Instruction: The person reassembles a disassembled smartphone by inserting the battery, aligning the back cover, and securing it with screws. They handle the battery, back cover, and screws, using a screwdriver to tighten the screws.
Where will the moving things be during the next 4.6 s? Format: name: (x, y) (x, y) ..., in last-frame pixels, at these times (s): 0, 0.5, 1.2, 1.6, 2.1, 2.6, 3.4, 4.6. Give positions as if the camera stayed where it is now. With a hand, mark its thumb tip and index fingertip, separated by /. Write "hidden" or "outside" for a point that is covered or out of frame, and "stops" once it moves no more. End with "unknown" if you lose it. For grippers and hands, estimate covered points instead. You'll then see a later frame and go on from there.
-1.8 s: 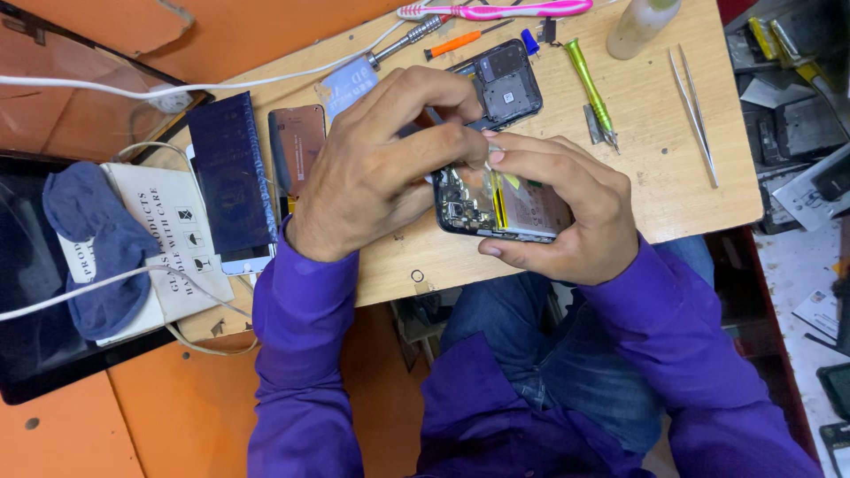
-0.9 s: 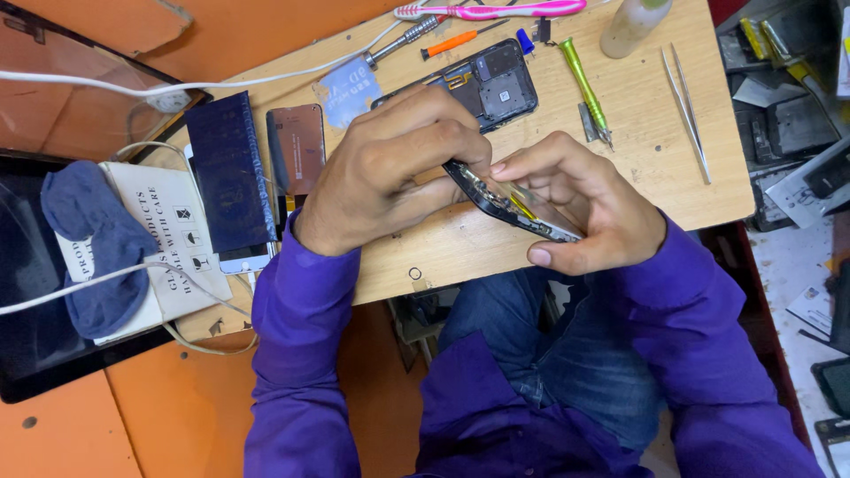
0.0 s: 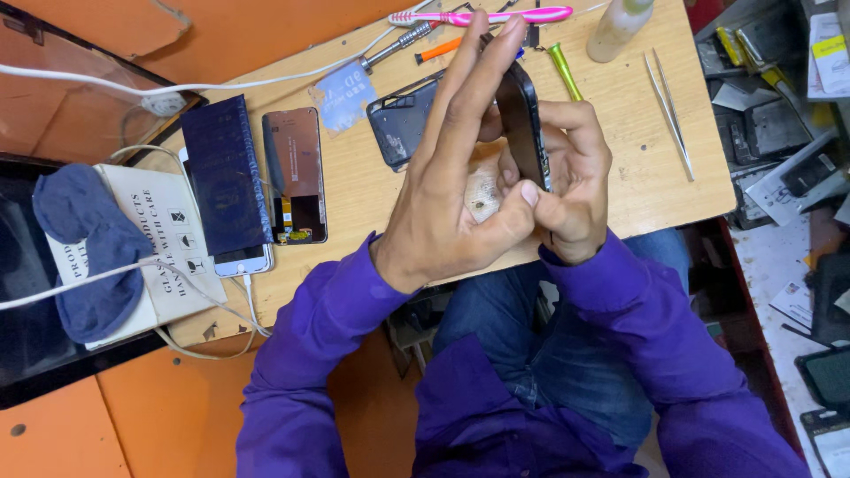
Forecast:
black smartphone with its back removed: (523, 122) (511, 127) (544, 122) (552, 117) (545, 115) (545, 115) (546, 118) (594, 127)
left hand: (523, 200)/(492, 64) (512, 193)/(471, 58) (535, 212)/(515, 201) (544, 213)/(522, 210) (541, 209)/(518, 206) (541, 204)/(518, 200) (541, 208)/(519, 200) (586, 208)/(512, 76)
right hand: (523, 188)/(531, 117) (506, 192)/(531, 120) (513, 202)/(569, 124) (515, 181)/(575, 131) (505, 184)/(568, 129) (511, 186)/(567, 125) (508, 193)/(569, 129) (535, 202)/(584, 139)

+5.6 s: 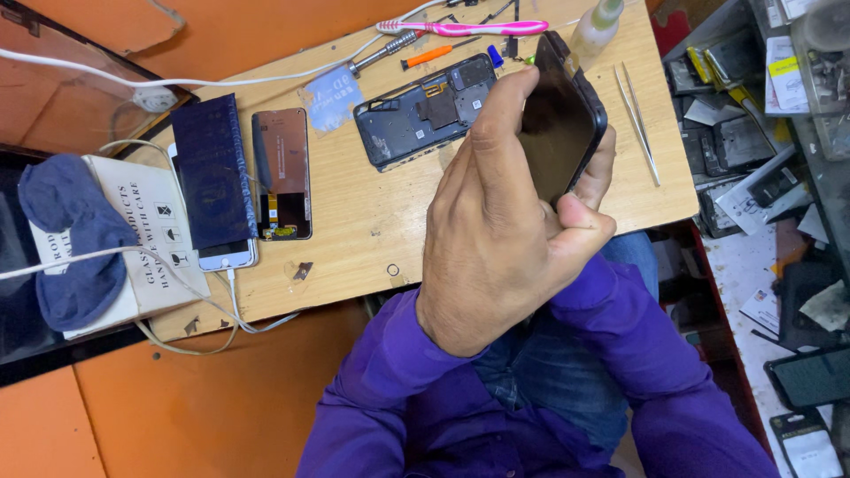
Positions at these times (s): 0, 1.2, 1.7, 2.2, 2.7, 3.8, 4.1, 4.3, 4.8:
black smartphone with its back removed: (560, 119) (558, 121) (557, 122) (555, 122) (555, 123) (474, 194) (454, 215) (463, 225) (449, 232)
left hand: (574, 197)/(514, 83) (570, 201)/(509, 84) (572, 202)/(511, 85) (569, 201)/(510, 85) (568, 201)/(507, 85) (477, 224)/(529, 188) (444, 245)/(477, 229) (432, 250)/(460, 229) (430, 230)/(447, 203)
right hand: (507, 209)/(552, 153) (508, 212)/(549, 153) (505, 213)/(547, 154) (509, 212)/(547, 154) (510, 211)/(548, 150) (485, 238)/(471, 176) (480, 254)/(446, 204) (477, 261)/(437, 216) (472, 262)/(421, 208)

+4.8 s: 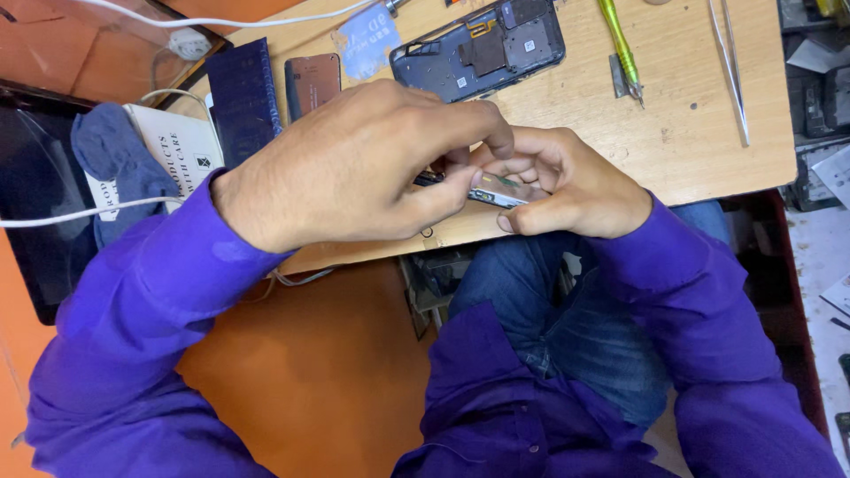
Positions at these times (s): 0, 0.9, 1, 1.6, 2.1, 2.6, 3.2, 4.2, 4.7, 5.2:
black smartphone with its back removed: (489, 187) (502, 189) (503, 189) (503, 191) (503, 191) (504, 189) stops
left hand: (467, 183)/(489, 152) (487, 180)/(480, 151) (485, 178)/(478, 151) (476, 168)/(479, 145) (475, 171)/(481, 146) (470, 169)/(478, 148) (477, 175)/(483, 147) (475, 177)/(484, 144) (478, 178)/(486, 142) (479, 184)/(485, 145)

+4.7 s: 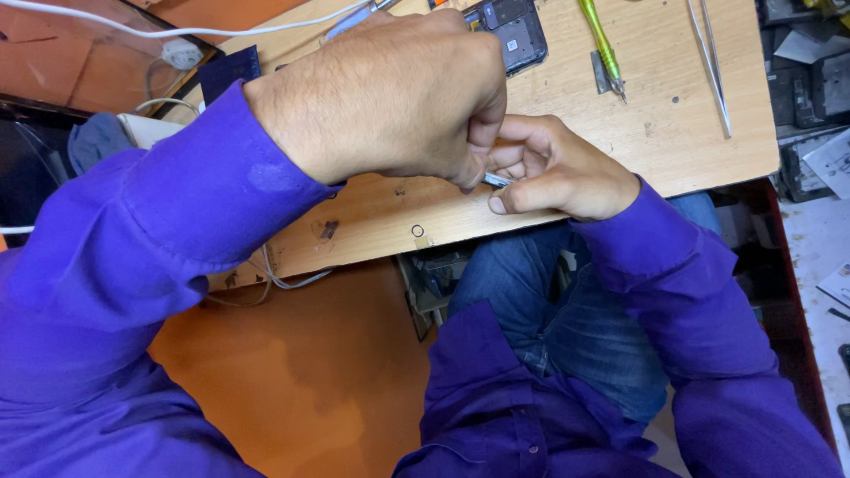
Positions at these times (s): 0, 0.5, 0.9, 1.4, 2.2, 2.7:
black smartphone with its back removed: (494, 178) (495, 177) (494, 177) (496, 176) (491, 161) (573, 47)
left hand: (463, 170)/(469, 134) (463, 176)/(469, 137) (467, 175)/(474, 135) (468, 178)/(473, 136) (496, 134)/(489, 108) outside
right hand: (501, 205)/(452, 147) (502, 205)/(453, 144) (503, 203)/(452, 145) (504, 203)/(453, 145) (510, 195)/(461, 133) (636, 79)/(550, 45)

